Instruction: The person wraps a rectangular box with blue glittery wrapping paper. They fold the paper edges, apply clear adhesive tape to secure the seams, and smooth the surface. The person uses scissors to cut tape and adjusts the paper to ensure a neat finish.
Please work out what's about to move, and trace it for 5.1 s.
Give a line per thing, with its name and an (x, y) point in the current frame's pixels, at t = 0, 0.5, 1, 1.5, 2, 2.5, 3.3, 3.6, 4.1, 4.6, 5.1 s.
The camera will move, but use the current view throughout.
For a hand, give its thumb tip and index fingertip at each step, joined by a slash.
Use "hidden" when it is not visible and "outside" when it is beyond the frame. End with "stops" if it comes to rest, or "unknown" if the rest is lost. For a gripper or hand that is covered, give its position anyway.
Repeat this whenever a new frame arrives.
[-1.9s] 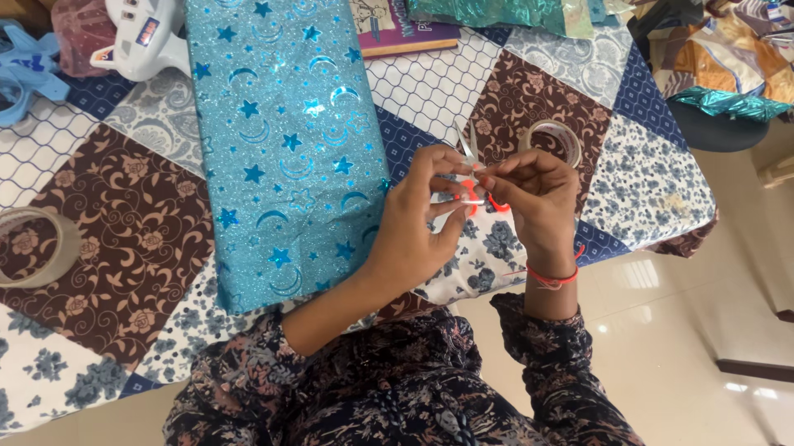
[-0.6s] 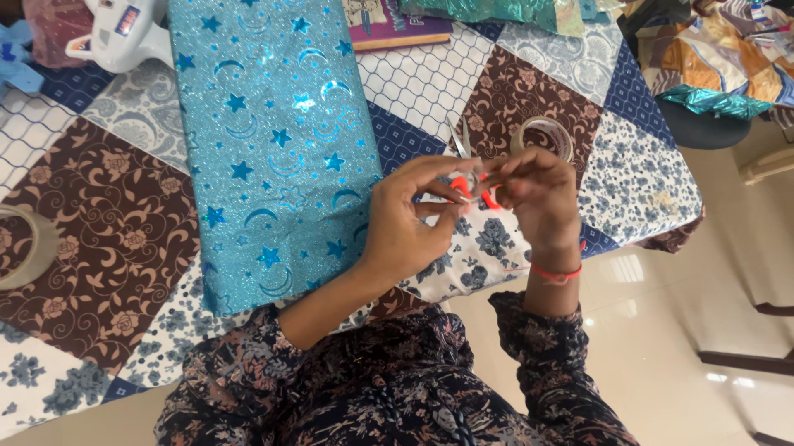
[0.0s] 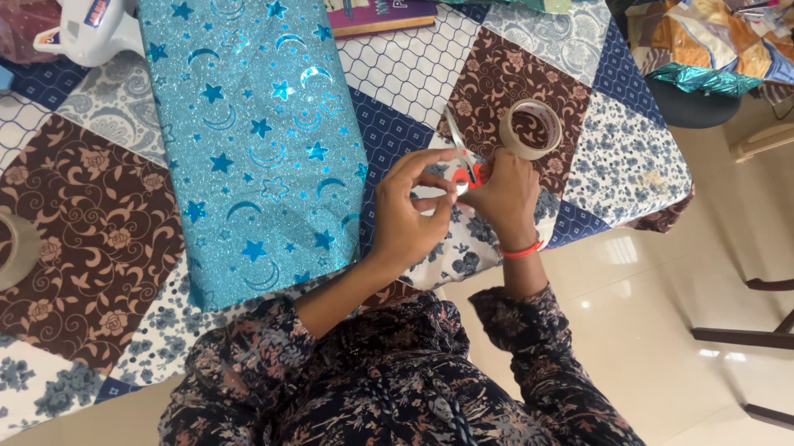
orange-handled scissors: (463, 161) (469, 199) (510, 232) (503, 230) (503, 228) (503, 227) (496, 227) (495, 227) (492, 225) (496, 226) (501, 226)
strip of clear tape: (462, 167) (442, 141) (459, 149) (462, 151) (464, 155) (470, 160) (470, 157) stops
left hand: (450, 195)/(456, 151) (445, 170)/(436, 124) (465, 178)/(450, 133) (468, 181)/(454, 134) (470, 183)/(459, 137) (473, 186)/(464, 142) (476, 185)/(465, 141) (477, 184)/(465, 139) (475, 183)/(464, 137) (469, 177)/(465, 138) (472, 174)/(464, 138)
right hand: (457, 188)/(486, 172) (487, 217)/(498, 196) (534, 258)/(509, 241) (521, 251)/(506, 242) (511, 247)/(503, 239) (512, 247)/(503, 235) (498, 245)/(496, 235) (496, 244)/(496, 238) (494, 243)/(495, 237) (500, 240)/(500, 240) (515, 241)/(505, 241)

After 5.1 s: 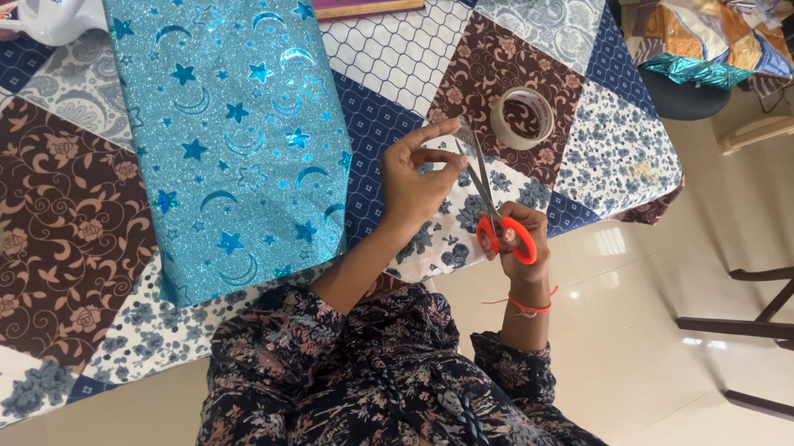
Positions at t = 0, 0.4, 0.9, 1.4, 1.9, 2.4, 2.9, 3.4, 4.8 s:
orange-handled scissors: (494, 216) (493, 215) (491, 212) (490, 212) (490, 212) (489, 211) (494, 213) (495, 215) (573, 155)
strip of clear tape: (464, 140) (468, 145) (471, 149) (470, 149) (467, 148) (468, 148) (470, 150) (471, 150) (471, 168)
left hand: (465, 162)/(457, 125) (467, 167)/(462, 127) (470, 170)/(468, 132) (469, 170)/(465, 136) (467, 170)/(461, 134) (470, 169)/(461, 134) (470, 171)/(463, 135) (470, 172)/(465, 137) (467, 190)/(472, 149)
right hand: (508, 231)/(498, 231) (504, 230)/(498, 230) (500, 226)/(495, 228) (496, 225)/(491, 226) (495, 225)/(490, 224) (495, 225)/(490, 224) (502, 225)/(498, 228) (511, 229)/(497, 220) (490, 184)/(507, 169)

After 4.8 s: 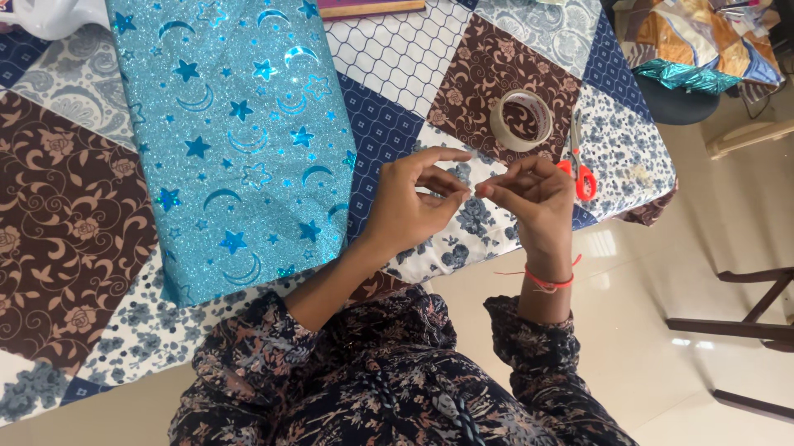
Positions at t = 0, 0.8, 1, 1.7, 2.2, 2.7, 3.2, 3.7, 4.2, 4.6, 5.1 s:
strip of clear tape: (471, 173) (476, 179) (474, 177) (478, 192) (482, 202) (485, 206) (480, 215) (474, 217) stops
narrow piece of clear tape: hidden hidden hidden hidden (481, 187) (490, 174) (550, 143) (550, 142) (537, 147) (533, 150) hidden
left hand: (467, 195)/(473, 155) (471, 203)/(475, 165) (469, 201)/(472, 163) (472, 213)/(475, 178) (475, 224)/(484, 189) (478, 230)/(488, 192) (471, 235)/(481, 201) (467, 236)/(475, 201) stops
right hand: (489, 189)/(506, 175) (502, 193)/(513, 187) (489, 189)/(516, 185) (485, 197)/(522, 192) (485, 190)/(521, 189) (501, 172)/(533, 176) (556, 149)/(573, 155) (562, 141)/(558, 141) (547, 152)/(544, 155) (542, 157)/(537, 159) (533, 169)/(547, 170)

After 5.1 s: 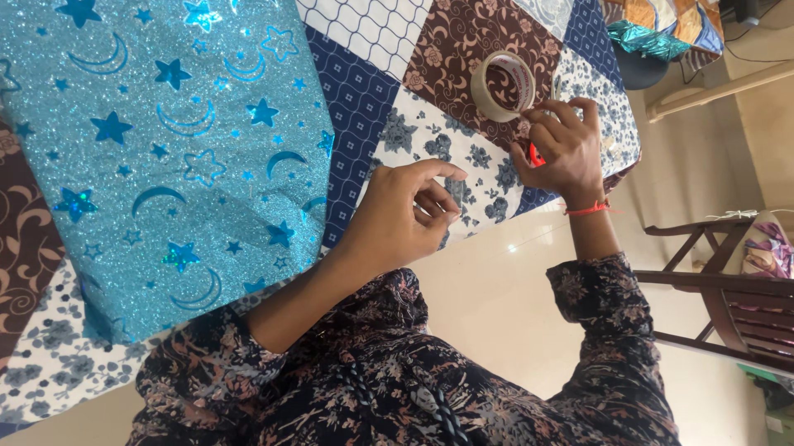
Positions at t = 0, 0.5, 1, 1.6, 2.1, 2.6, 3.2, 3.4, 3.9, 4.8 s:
strip of clear tape: (462, 193) (475, 184) (475, 188) (496, 151) (522, 109) (515, 108) (508, 111) hidden hidden (512, 107)
left hand: (452, 214)/(462, 178) (465, 206)/(478, 167) (468, 210)/(477, 173) (451, 234)/(437, 176) (426, 291)/(426, 257) (433, 304)/(430, 268) (437, 307)/(438, 268) (439, 308)/(439, 270) (439, 307)/(438, 269) (433, 306)/(431, 266)
right hand: (518, 137)/(533, 139) (515, 180)/(536, 173) (481, 181)/(502, 181) (508, 152)/(528, 155) (526, 109)/(531, 109) (518, 102)/(525, 102) (511, 114)/(514, 110) (509, 116)/(510, 110) (491, 135)/(512, 111) (519, 100)/(529, 86)

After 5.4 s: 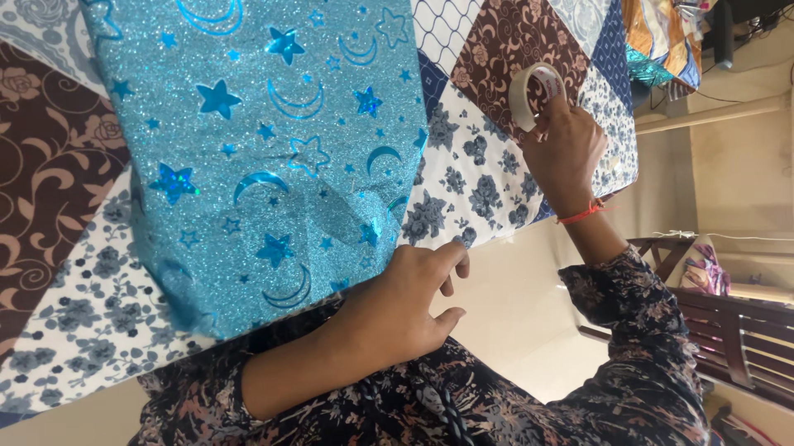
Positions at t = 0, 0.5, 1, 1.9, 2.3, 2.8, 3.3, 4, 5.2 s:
blue glittery wrapping paper around a box: (267, 139) (267, 139) (267, 139) (267, 139) (267, 139) (281, 134) (297, 140) (296, 142) (292, 134)
left hand: (462, 316)/(461, 272) (461, 321)/(462, 279) (457, 334)/(461, 294) (22, 255)/outside (144, 179)/(14, 46) (145, 134)/(89, 115) (172, 255)/(152, 194) (140, 255)/(137, 243) (184, 199)/(167, 185)
right hand: (539, 132)/(545, 126) (520, 141)/(544, 125) (552, 132)/(585, 109) (467, 193)/(492, 189) (404, 167)/(476, 82) (356, 133)/(423, 79) (376, 156)/(398, 156) (397, 189)/(405, 196) (373, 168)/(376, 154)

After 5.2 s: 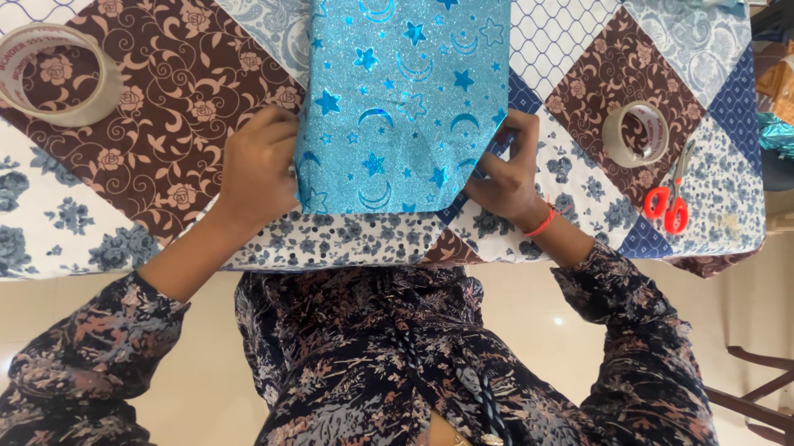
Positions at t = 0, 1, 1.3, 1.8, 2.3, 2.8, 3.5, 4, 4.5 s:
left hand: (320, 152)/(312, 142) (327, 154)/(303, 144) (315, 133)/(288, 119) (327, 141)/(312, 139) (319, 138)/(311, 144) (325, 150)/(294, 155) (340, 141)/(306, 148) (333, 139)/(309, 140) (327, 131)/(355, 133)
right hand: (457, 161)/(462, 146) (456, 151)/(461, 132) (467, 137)/(494, 136) (469, 146)/(501, 153) (473, 147)/(470, 145) (480, 144)/(477, 141) (481, 154)/(484, 153) (453, 198)/(487, 179) (473, 159)/(492, 177)

